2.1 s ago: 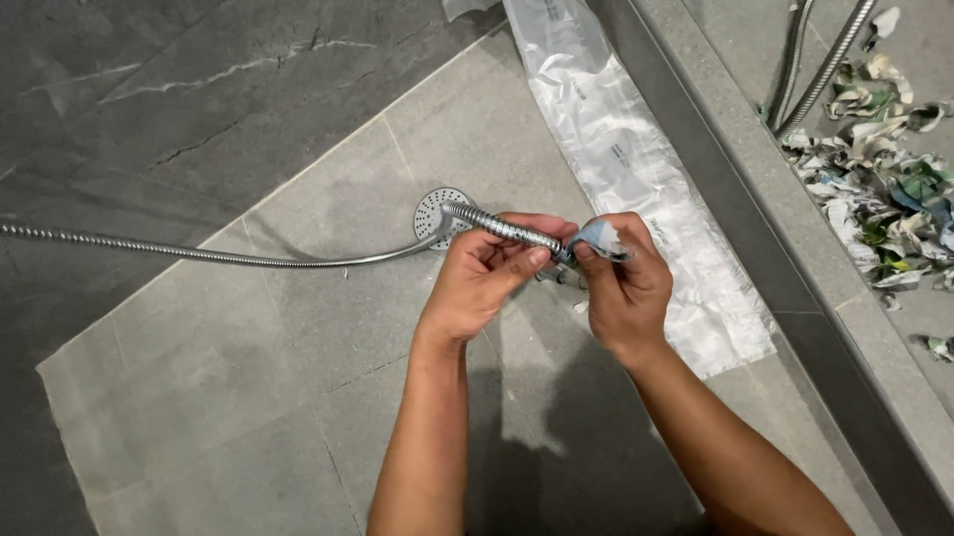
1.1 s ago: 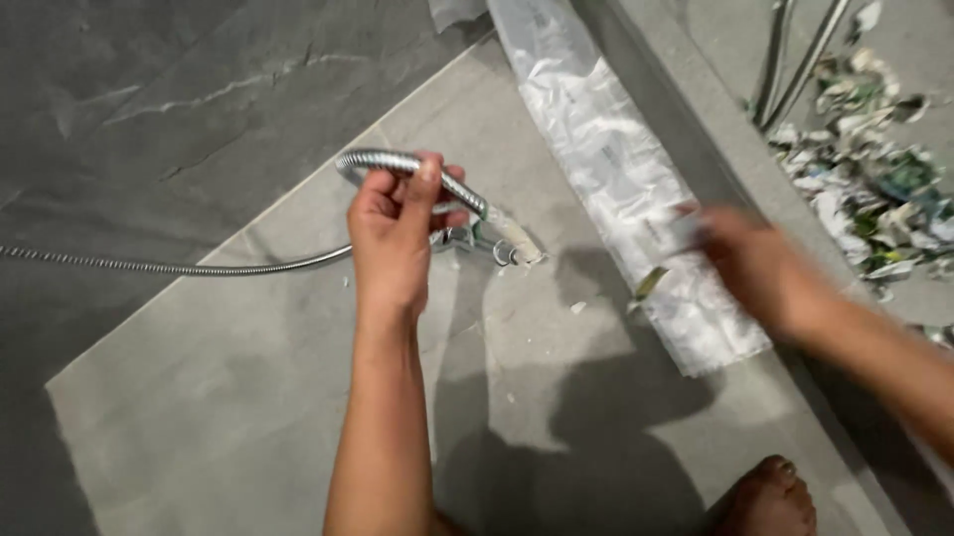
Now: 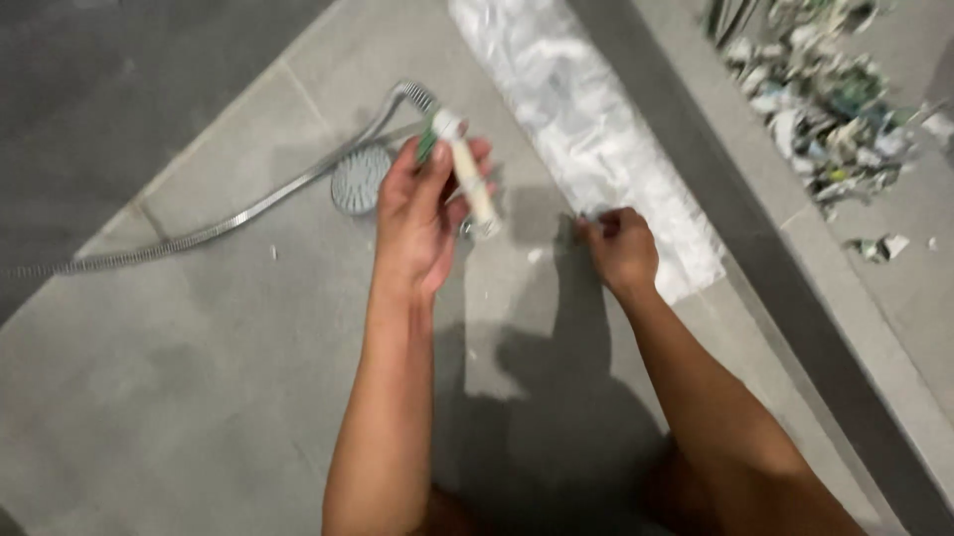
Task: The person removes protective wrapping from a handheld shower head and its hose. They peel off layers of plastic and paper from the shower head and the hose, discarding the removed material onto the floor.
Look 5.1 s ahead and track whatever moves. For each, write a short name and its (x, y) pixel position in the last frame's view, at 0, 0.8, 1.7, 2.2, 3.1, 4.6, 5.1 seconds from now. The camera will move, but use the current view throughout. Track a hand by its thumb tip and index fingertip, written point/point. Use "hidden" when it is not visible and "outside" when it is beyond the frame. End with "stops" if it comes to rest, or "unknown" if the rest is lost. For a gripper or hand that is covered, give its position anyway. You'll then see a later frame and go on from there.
handheld shower head with metal hose: (452, 141) (497, 163) (512, 174) (512, 178) (507, 175) (513, 179) (506, 172)
long clear plastic bag: (584, 127) (567, 111) (565, 123) (566, 122) (577, 110) (564, 140) (562, 129)
utility knife blade: hidden hidden hidden hidden (629, 167) hidden (611, 184)
left hand: (443, 152)/(449, 136) (499, 189)/(489, 164) (512, 196)/(508, 173) (513, 201)/(508, 179) (503, 199)/(500, 173) (513, 202)/(510, 176) (501, 193)/(508, 166)
right hand: (581, 221)/(607, 222) (595, 194)/(612, 182) (596, 201)/(607, 190) (601, 200)/(601, 173) (630, 147)/(626, 150) (606, 231)/(608, 224) (624, 182)/(618, 178)

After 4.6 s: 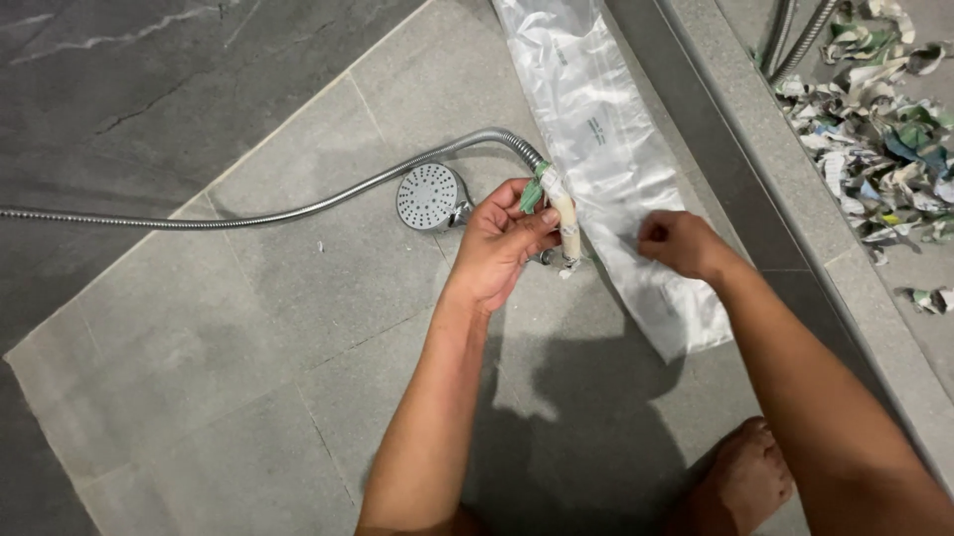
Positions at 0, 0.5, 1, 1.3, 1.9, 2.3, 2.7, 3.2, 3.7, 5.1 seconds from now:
handheld shower head with metal hose: (555, 189) (549, 183) (542, 187) (541, 190) (548, 193) (548, 190) (547, 185) (546, 177) (538, 172) (530, 182)
utility knife blade: hidden (650, 204) (563, 180) (554, 183) (563, 185) (570, 194) (574, 203) (587, 216) (633, 209) hidden
left hand: (552, 211)/(553, 187) (543, 202)/(551, 177) (534, 200)/(535, 193) (531, 198)/(536, 189) (541, 203)/(540, 202) (542, 201)/(541, 197) (542, 197)/(541, 190) (540, 186)/(545, 175) (557, 201)/(518, 144) (525, 193)/(519, 202)
right hand: (640, 251)/(643, 244) (664, 203)/(658, 199) (577, 187)/(570, 171) (564, 191)/(559, 176) (571, 190)/(564, 185) (575, 203)/(575, 197) (580, 217)/(582, 209) (600, 223)/(598, 212) (613, 210)/(622, 191) (562, 207)/(544, 215)

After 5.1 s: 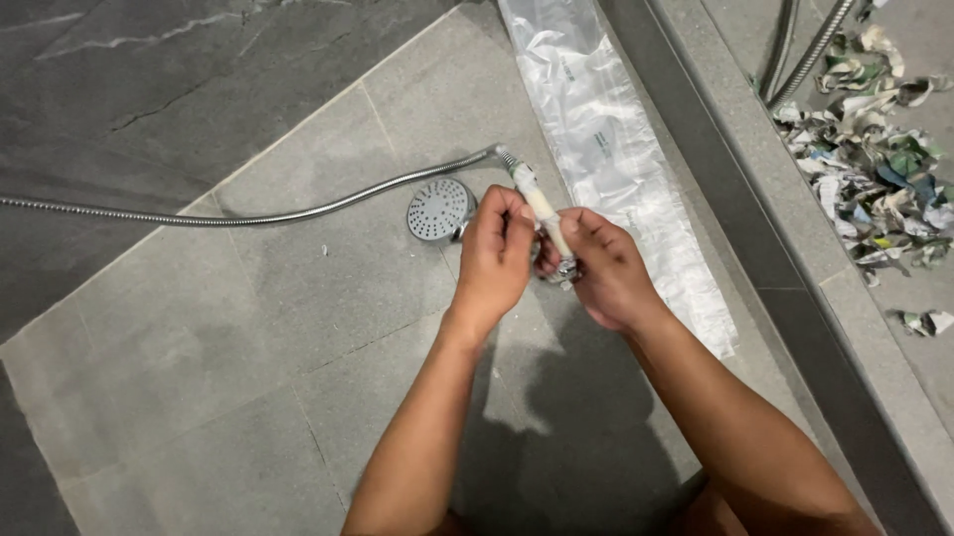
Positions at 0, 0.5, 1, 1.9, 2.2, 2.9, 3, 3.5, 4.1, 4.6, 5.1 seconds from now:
handheld shower head with metal hose: (534, 197) (552, 190) (551, 185) (573, 213) (610, 217) (591, 275) (592, 278) (589, 249) (587, 237) (593, 236) (597, 248)
long clear plastic bag: (611, 161) (611, 161) (611, 161) (611, 161) (611, 161) (611, 161) (611, 161) (611, 161) (630, 168) stops
utility knife blade: hidden hidden hidden hidden hidden hidden hidden hidden (659, 206) (647, 191) (598, 209)
left hand: (529, 207)/(523, 216) (325, 509)/(334, 482) unknown
right hand: (564, 221)/(547, 229) (569, 213)/(561, 227) (564, 208)/(557, 222) (592, 234)/(579, 243) (631, 242)/(626, 244) (616, 293)/(601, 301) (625, 273)/(610, 275) (637, 244)/(649, 233) (662, 210)/(661, 204) (659, 209)/(649, 187) (614, 216)/(595, 199)

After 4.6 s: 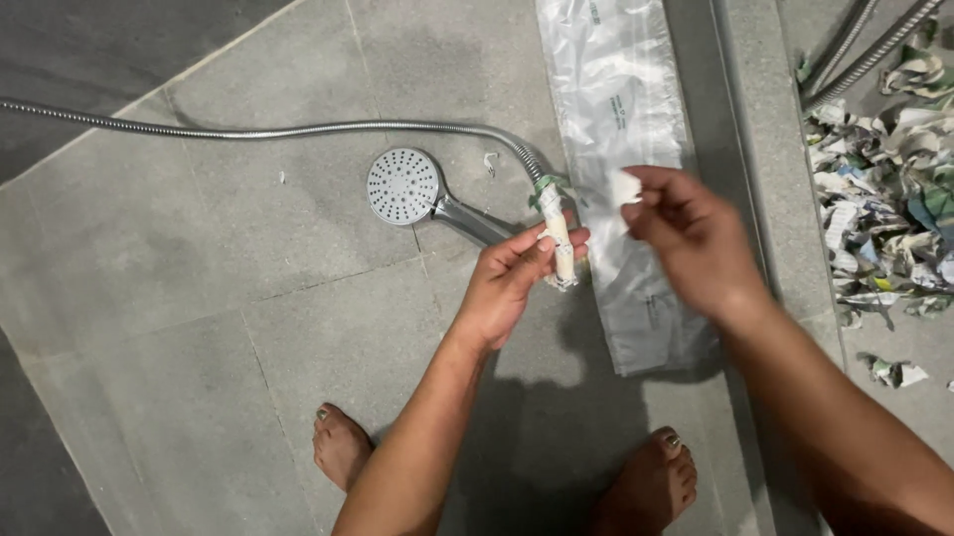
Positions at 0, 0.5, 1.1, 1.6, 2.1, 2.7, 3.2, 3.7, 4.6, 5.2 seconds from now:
handheld shower head with metal hose: (556, 225) (557, 240) (556, 245) (558, 244) (545, 227) (574, 236) (577, 237) (576, 243) (574, 237) (589, 245)
utility knife blade: (626, 188) (559, 203) (567, 217) (573, 233) (601, 222) (591, 216) (588, 207) (590, 221) hidden hidden
left hand: (550, 241)/(570, 214) (552, 245)/(567, 232) (551, 246)/(564, 238) (551, 254)/(559, 243) (552, 229)/(565, 230) (573, 266)/(574, 226) (569, 260)/(574, 226) (571, 264)/(573, 232) (568, 246)/(573, 248) (567, 246)/(571, 247)
right hand: (632, 211)/(630, 182) (573, 216)/(558, 191) (581, 230)/(573, 209) (586, 250)/(582, 229) (614, 226)/(605, 209) (613, 234)/(608, 199) (602, 221)/(591, 195) (604, 236)/(593, 211) (593, 223)/(588, 226) (592, 209)/(576, 230)

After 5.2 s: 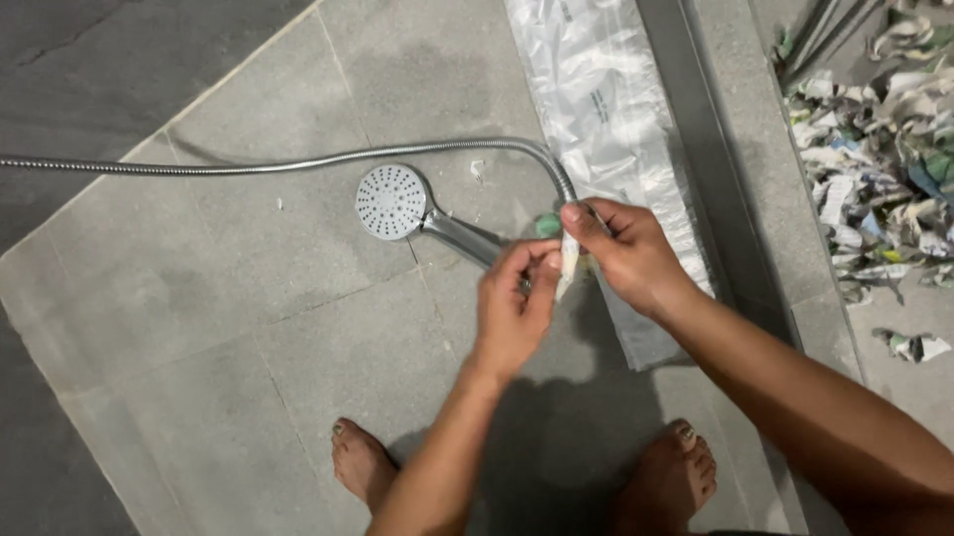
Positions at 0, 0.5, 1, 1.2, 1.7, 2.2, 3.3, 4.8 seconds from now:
handheld shower head with metal hose: (569, 246) (582, 241) (598, 233) (603, 234) (561, 276) (545, 274) (567, 279) (419, 253)
left hand: (546, 249)/(551, 250) (578, 267)/(568, 262) (560, 245)/(577, 268) (594, 271)/(588, 248) (563, 290)/(560, 269) (562, 286)/(551, 273) (577, 304)/(576, 317) (413, 267)/(414, 217)
right hand: (569, 210)/(558, 232) (585, 203)/(568, 227) (606, 189)/(584, 209) (619, 181)/(596, 201) (583, 285)/(570, 259) (577, 281)/(579, 262) (582, 274)/(583, 259) (627, 212)/(631, 208)

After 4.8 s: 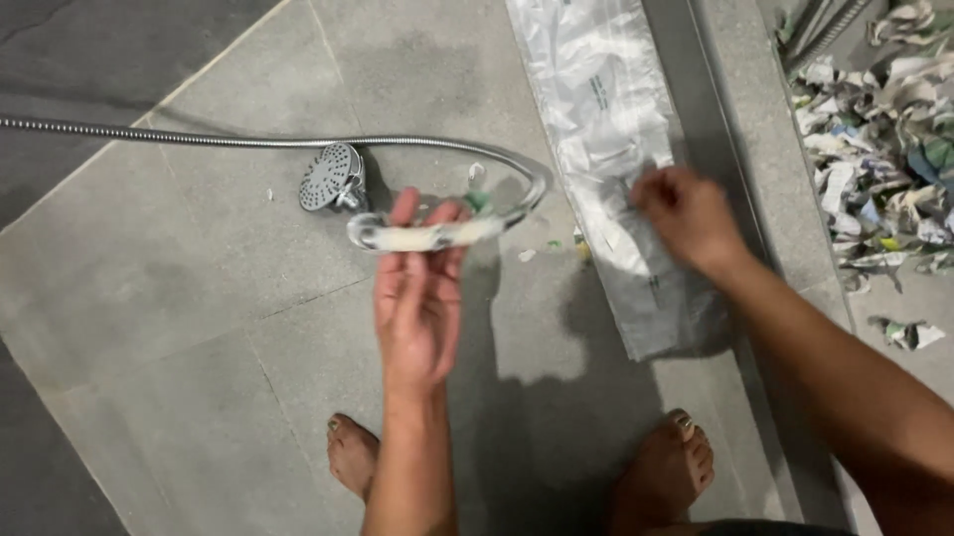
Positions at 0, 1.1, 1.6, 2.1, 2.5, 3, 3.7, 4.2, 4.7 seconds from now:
handheld shower head with metal hose: (422, 238) (496, 238) (503, 237) (512, 255) (505, 264) (514, 256) stops
utility knife blade: hidden hidden hidden (633, 196) (632, 189) (605, 204) (513, 204) (501, 218) (523, 230)
left hand: (417, 253)/(416, 200) (504, 261)/(503, 211) (509, 264)/(506, 229) (522, 279)/(523, 243) (488, 263)/(493, 218) (517, 276)/(510, 229) (514, 292)/(511, 242) (511, 290)/(511, 240) (519, 287)/(516, 235)
right hand: (632, 197)/(636, 193) (611, 232)/(625, 222) (609, 235)/(624, 223) (650, 204)/(650, 198) (648, 189)/(634, 179) (609, 215)/(608, 203) (553, 203)/(536, 194) (538, 227)/(527, 212) (551, 255)/(548, 236)

